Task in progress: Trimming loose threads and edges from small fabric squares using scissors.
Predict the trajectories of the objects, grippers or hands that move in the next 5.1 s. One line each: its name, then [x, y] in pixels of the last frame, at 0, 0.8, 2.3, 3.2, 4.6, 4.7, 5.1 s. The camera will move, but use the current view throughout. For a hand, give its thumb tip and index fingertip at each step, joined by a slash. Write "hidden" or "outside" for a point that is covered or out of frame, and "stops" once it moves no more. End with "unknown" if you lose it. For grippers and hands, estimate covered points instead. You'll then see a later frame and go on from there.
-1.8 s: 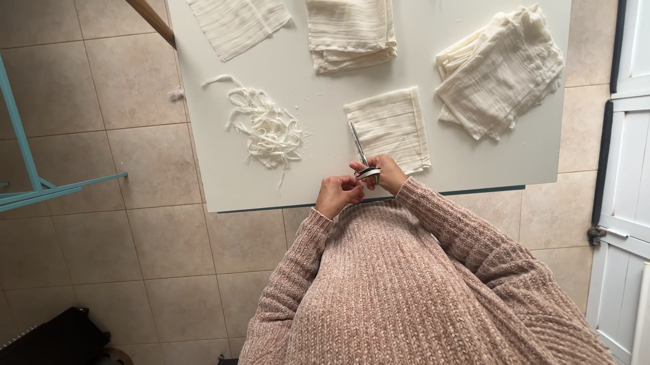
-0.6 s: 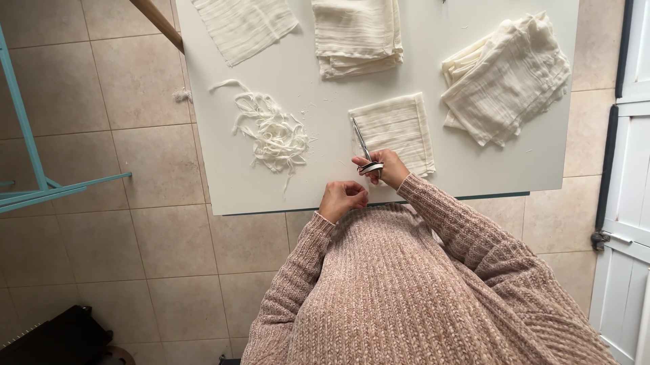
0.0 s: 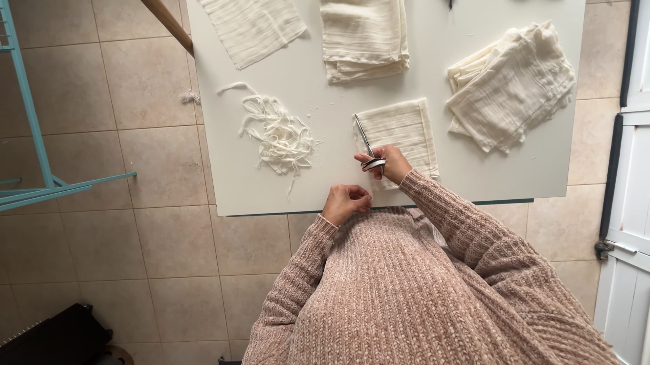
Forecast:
metal scissors: [369, 151] [418, 132] [509, 172] [522, 175] [376, 197] stops
cream fabric square: [511, 89] [511, 89] [511, 89] [494, 80] [390, 125] stops
left hand: [369, 198]/[367, 198] [289, 157]/[288, 156] [533, 29]/[550, 9] [475, 64]/[459, 62] [361, 171]/[361, 170] stops
right hand: [357, 155]/[365, 166] [399, 138]/[403, 145] [496, 177]/[515, 165] [503, 172]/[521, 161] [365, 205]/[374, 211] [366, 205]/[377, 214] [365, 208]/[377, 218]

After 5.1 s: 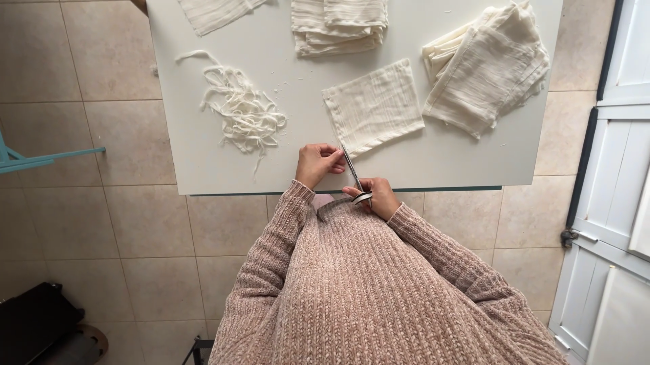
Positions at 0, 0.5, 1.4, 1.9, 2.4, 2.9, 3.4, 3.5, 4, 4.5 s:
metal scissors: [356, 180] [354, 177] [351, 157] [349, 152] [347, 145] [343, 137] [343, 132] [342, 130] [362, 127] [382, 169]
cream fabric square: [374, 107] [374, 110] [375, 107] [374, 107] [374, 107] [373, 107] [373, 108] [374, 110] [374, 110] [387, 121]
left hand: [338, 152]/[340, 153] [340, 154]/[341, 154] [340, 155]/[341, 154] [339, 158]/[341, 157] [341, 158]/[342, 158] [340, 161]/[342, 159] [342, 163]/[342, 161] [342, 164]/[343, 162] [270, 126]/[274, 124] [341, 161]/[350, 151]
right hand: [344, 192]/[357, 202] [343, 187]/[357, 198] [340, 166]/[352, 178] [341, 161]/[352, 173] [337, 155]/[349, 168] [334, 148]/[346, 160] [334, 142]/[344, 152] [331, 139]/[342, 150] [353, 127]/[362, 123] [378, 163]/[381, 160]

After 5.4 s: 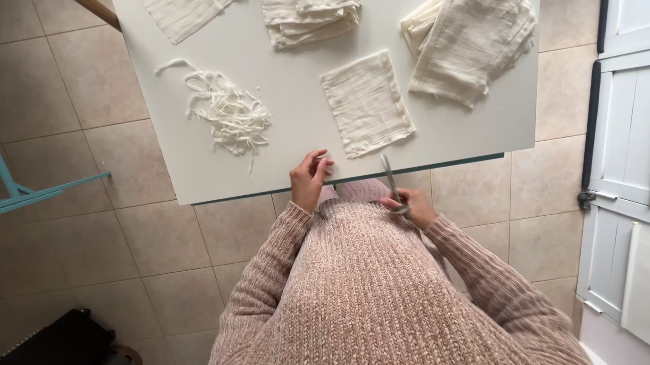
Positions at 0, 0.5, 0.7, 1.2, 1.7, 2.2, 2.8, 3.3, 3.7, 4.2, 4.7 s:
metal scissors: [393, 190] [362, 185] [362, 187] [362, 190] [361, 184] [359, 178] [356, 171] [354, 163] [352, 158] [350, 153] [348, 147]
left hand: [325, 159]/[327, 150] [348, 159]/[346, 157] [346, 159]/[347, 159] [345, 159]/[346, 159] [345, 160]/[346, 160] [346, 162]/[347, 161] [349, 164]/[350, 163] stops
right hand: [380, 203]/[389, 208] [350, 193]/[360, 200] [349, 197]/[359, 205] [350, 201]/[361, 209] [351, 196]/[362, 204] [348, 190]/[358, 200] [345, 181]/[357, 191] [344, 173]/[355, 184] [342, 169]/[356, 181] [340, 163]/[353, 175] [338, 154]/[350, 166]

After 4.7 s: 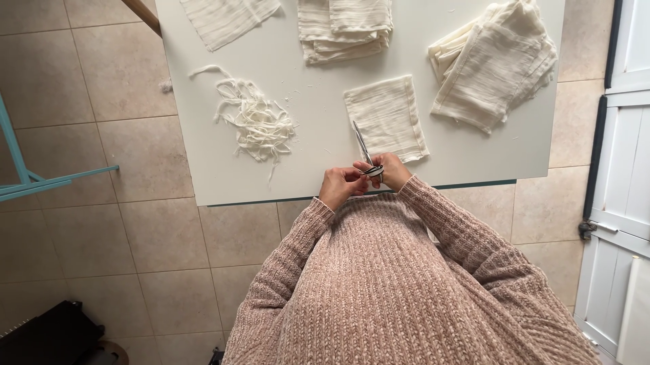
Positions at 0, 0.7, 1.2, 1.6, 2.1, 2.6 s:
metal scissors: [368, 158] [364, 149] [363, 146] [363, 140] [359, 133] [359, 131]
right hand: [356, 164]/[367, 177] [352, 157]/[361, 168] [352, 153]/[362, 164] [352, 145]/[361, 157] [347, 139]/[356, 151] [346, 138]/[356, 149]

